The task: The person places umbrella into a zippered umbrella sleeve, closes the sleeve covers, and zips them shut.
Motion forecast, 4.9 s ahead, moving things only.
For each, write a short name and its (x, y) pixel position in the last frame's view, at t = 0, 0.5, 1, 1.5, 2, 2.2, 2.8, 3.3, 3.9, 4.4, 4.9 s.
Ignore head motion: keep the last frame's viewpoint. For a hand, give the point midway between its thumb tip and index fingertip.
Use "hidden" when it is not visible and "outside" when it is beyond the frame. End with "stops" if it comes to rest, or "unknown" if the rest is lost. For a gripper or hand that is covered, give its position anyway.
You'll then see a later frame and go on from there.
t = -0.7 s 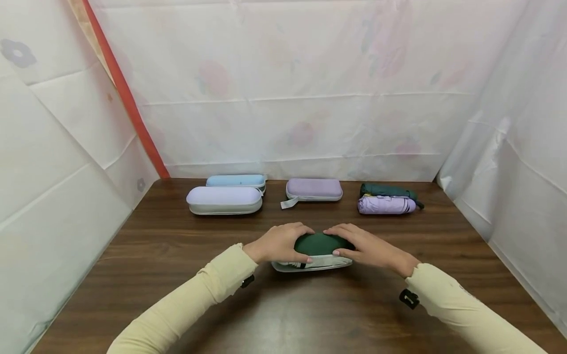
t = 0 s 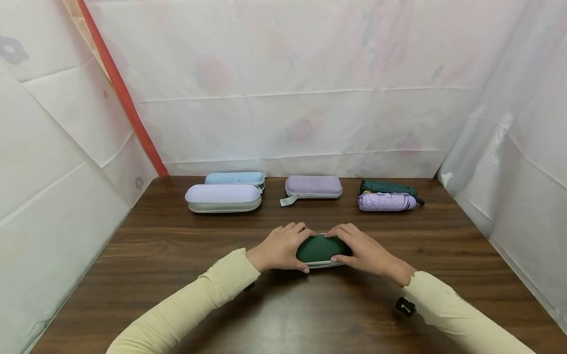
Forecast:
left hand: (306, 255) (292, 232) (296, 237) (290, 237) (268, 240) (264, 242) (257, 245) (260, 251) (274, 250) stops
right hand: (321, 250) (320, 253) (320, 253) (315, 250) (316, 250) (315, 250) (314, 248) (313, 248) (308, 251) (307, 235) (298, 245)

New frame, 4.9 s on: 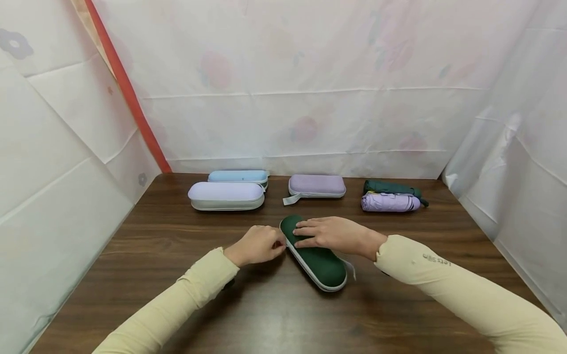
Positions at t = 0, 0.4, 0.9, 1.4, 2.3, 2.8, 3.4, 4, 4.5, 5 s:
dark green zippered umbrella case: (313, 253) (305, 259) (301, 260) (300, 261) (303, 260) (305, 258) (306, 255) (308, 250) stops
left hand: (275, 250) (277, 252) (276, 252) (274, 253) (263, 254) (258, 256) (256, 255) (253, 259) (263, 262) (269, 267)

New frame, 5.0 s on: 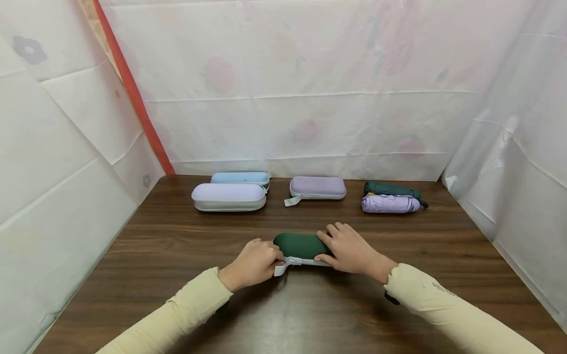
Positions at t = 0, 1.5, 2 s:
dark green zippered umbrella case: (311, 249) (319, 218) (320, 207)
left hand: (271, 266) (282, 218) (285, 207)
right hand: (309, 248) (335, 217) (334, 206)

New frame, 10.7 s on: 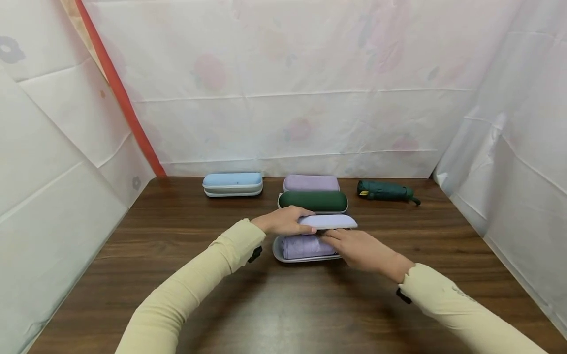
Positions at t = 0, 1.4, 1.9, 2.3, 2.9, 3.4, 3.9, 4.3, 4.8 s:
left hand: (310, 223) (298, 245) (283, 228) (284, 232) (275, 233) (266, 235) (265, 236) (260, 239) (259, 240)

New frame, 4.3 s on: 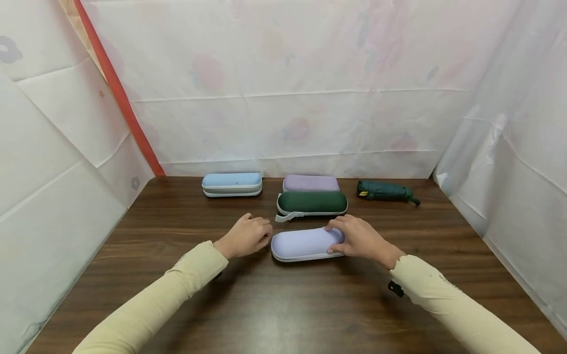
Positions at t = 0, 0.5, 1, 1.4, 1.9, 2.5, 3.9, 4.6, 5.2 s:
pale lavender rounded umbrella case: (311, 244) (310, 243) (311, 244) (311, 244) (310, 242) (311, 244) (310, 252) (310, 255) (308, 256)
left hand: (259, 239) (258, 241) (257, 240) (257, 240) (256, 243) (257, 244) (259, 244) (268, 248) (267, 247)
right hand: (320, 243) (319, 243) (307, 244) (302, 243) (301, 242) (301, 242) (296, 242) (293, 233) (290, 243)

